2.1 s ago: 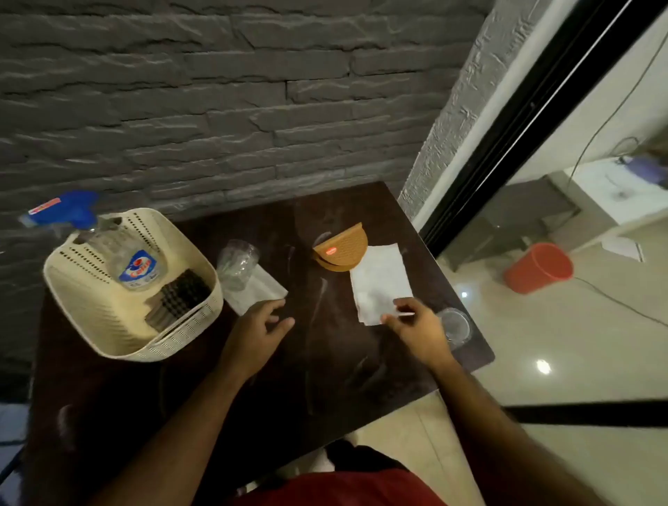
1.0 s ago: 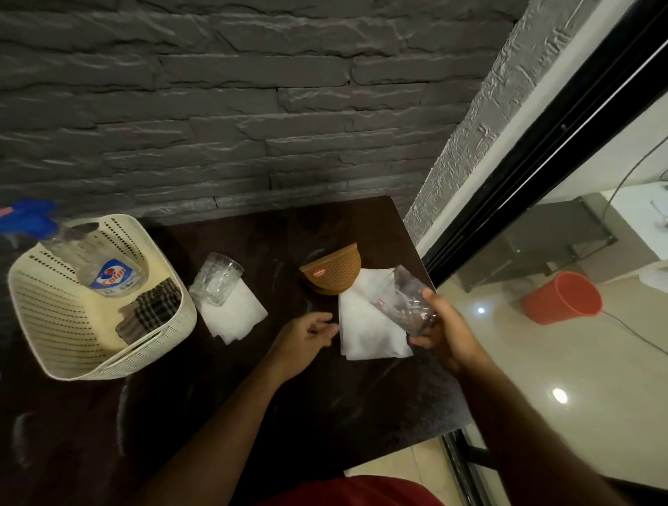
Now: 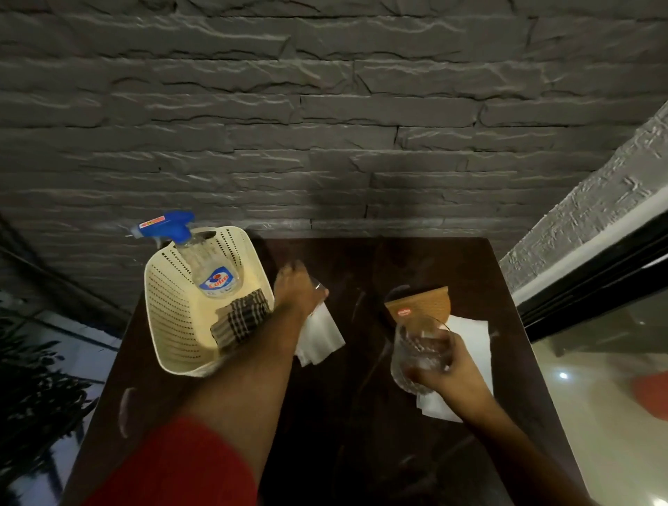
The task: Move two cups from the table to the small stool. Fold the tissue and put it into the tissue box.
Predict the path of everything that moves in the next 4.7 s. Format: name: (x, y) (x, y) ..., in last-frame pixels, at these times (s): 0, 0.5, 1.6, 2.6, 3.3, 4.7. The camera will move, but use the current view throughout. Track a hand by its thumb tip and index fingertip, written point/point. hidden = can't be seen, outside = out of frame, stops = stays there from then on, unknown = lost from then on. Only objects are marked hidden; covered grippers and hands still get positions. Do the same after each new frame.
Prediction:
clear glass cup: (420, 355) (452, 360) outside outside outside hidden
clear glass cup: (300, 280) (311, 288) outside outside outside hidden
left hand: (329, 295)/(298, 266) (329, 303)/(299, 277) outside outside outside (338, 408)/(326, 380)
right hand: (407, 375)/(426, 338) (432, 390)/(455, 352) outside/(188, 490) outside outside (426, 408)/(425, 386)

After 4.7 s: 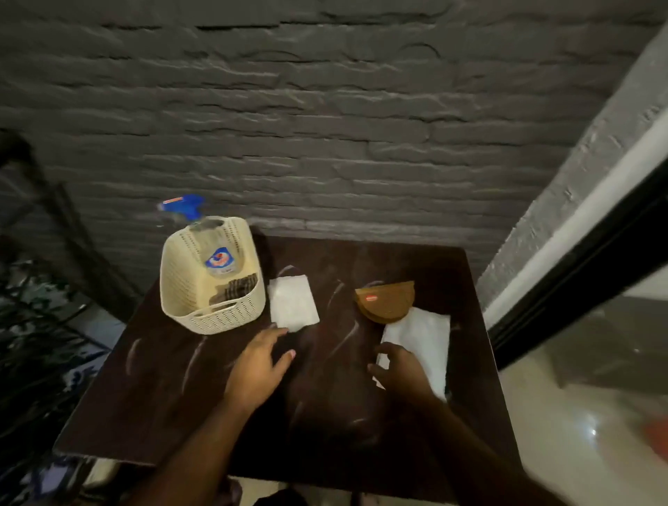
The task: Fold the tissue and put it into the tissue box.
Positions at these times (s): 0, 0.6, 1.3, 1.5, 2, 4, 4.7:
white paper tissues: (292, 303) (292, 303) (308, 318) (317, 314) (322, 336) (302, 349) (305, 350)
white paper tissues: (420, 348) (420, 348) (420, 348) (420, 348) (420, 348) (344, 350) (352, 343)
left hand: (292, 353)/(287, 332) (284, 328)/(281, 307) (307, 295)/(300, 311) (314, 295)/(321, 309) (322, 316)/(315, 318) (309, 329)/(314, 329) (292, 318)/(306, 332)
right hand: (368, 364)/(373, 350) (310, 306)/(320, 301) (312, 310)/(312, 308) (320, 310)/(319, 310) (423, 360)/(452, 363) (295, 380)/(294, 390) (302, 334)/(307, 336)

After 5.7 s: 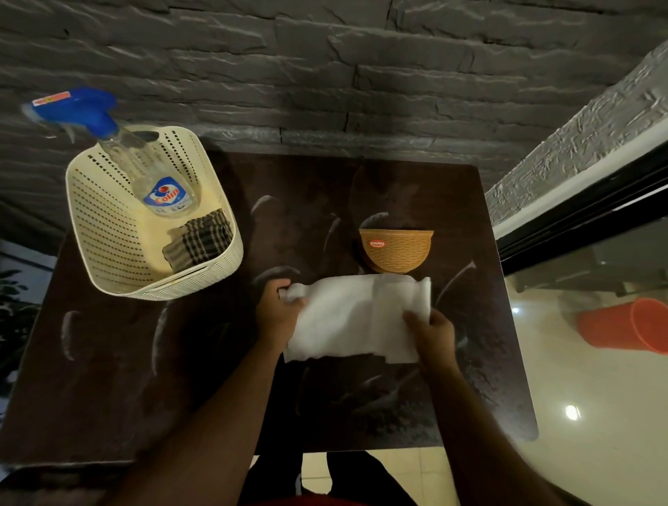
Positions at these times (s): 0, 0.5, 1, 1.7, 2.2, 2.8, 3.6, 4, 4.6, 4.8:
white paper tissues: (355, 318) (338, 313) (331, 311) (326, 311) (326, 308) (333, 310) (359, 306) (361, 305) (355, 317) (352, 315)
left hand: (307, 297)/(288, 284) (313, 316)/(290, 300) (305, 310)/(277, 289) (298, 314)/(286, 290) (302, 322)/(285, 288) (304, 322)/(291, 282) (370, 315)/(366, 272) (394, 326)/(390, 293) (356, 320)/(345, 283) (356, 333)/(343, 283)
right hand: (414, 312)/(417, 306) (357, 320)/(359, 307) (357, 313)/(361, 308) (332, 320)/(335, 313) (322, 322)/(325, 317) (331, 339)/(327, 312) (332, 376)/(336, 358) (356, 391)/(353, 385) (352, 316)/(358, 286) (353, 321)/(361, 291)

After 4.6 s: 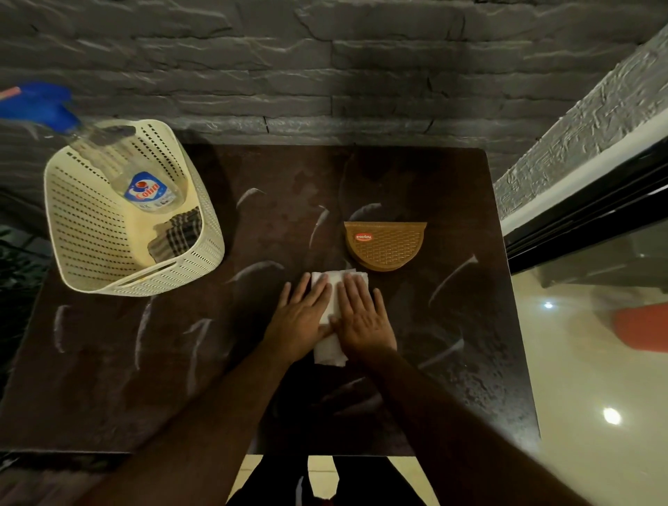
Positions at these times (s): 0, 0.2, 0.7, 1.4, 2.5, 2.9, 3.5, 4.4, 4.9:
white paper tissues: (336, 316) (334, 314) (341, 316) (341, 316) (347, 318) (334, 291) (220, 277) (243, 277) (251, 289)
orange semicircular tissue holder: (384, 245) (384, 245) (375, 241) (255, 297) (255, 291) (255, 291) (255, 291) (250, 294) (253, 305)
left hand: (338, 319)/(330, 280) (338, 333)/(327, 279) (332, 286)/(322, 257) (233, 318)/(225, 294) (333, 311)/(322, 313) (328, 302)/(315, 283) (200, 286)/(198, 276) (219, 292)/(211, 271) (231, 283)/(232, 282)
right hand: (335, 314)/(344, 283) (337, 319)/(348, 287) (394, 260)/(393, 228) (266, 277)/(264, 279) (371, 314)/(378, 310) (333, 309)/(326, 300) (248, 265)/(248, 255) (272, 273)/(274, 270) (271, 272)/(278, 280)

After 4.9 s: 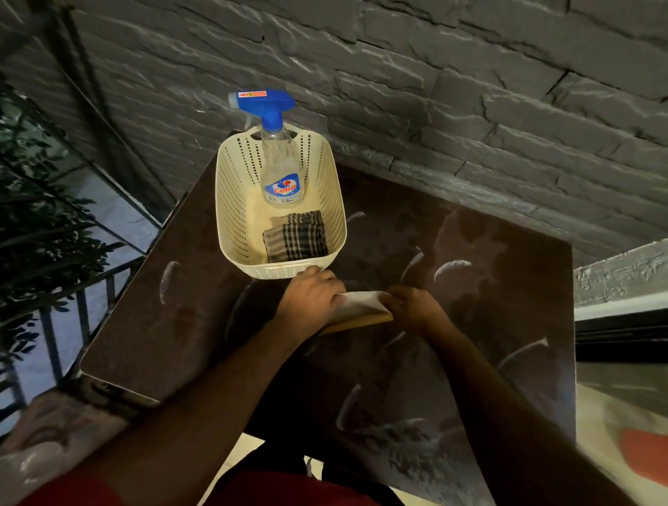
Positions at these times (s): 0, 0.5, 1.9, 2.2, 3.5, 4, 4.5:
white paper tissues: (359, 305) (362, 310) (362, 313) (367, 314) outside outside outside
orange semicircular tissue holder: (357, 320) (362, 322) (358, 327) (364, 328) outside outside outside
left hand: (345, 294)/(342, 293) (341, 304)/(341, 303) (316, 304)/(318, 293) (349, 329)/(343, 286) outside outside outside
right hand: (382, 296)/(381, 304) (383, 303)/(385, 311) (413, 313)/(412, 308) (379, 327)/(381, 287) outside unknown

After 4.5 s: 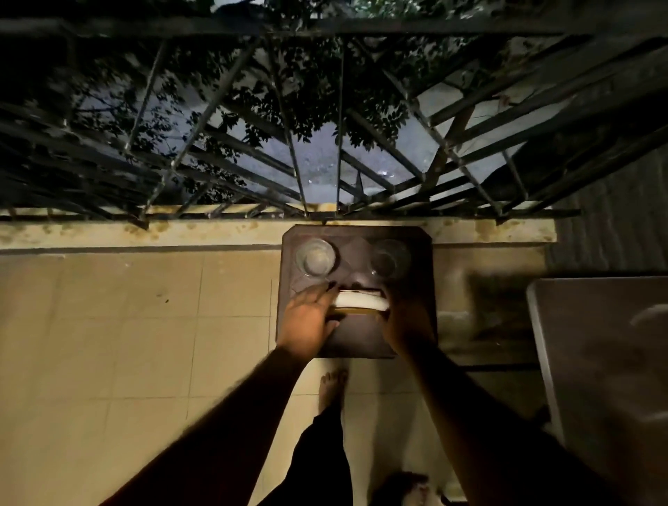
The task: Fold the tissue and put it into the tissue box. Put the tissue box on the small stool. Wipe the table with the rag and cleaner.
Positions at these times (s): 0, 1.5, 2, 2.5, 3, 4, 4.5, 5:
left hand: (338, 323)/(338, 286) outside outside outside outside outside outside unknown
right hand: (385, 321)/(388, 288) outside outside outside outside outside outside outside

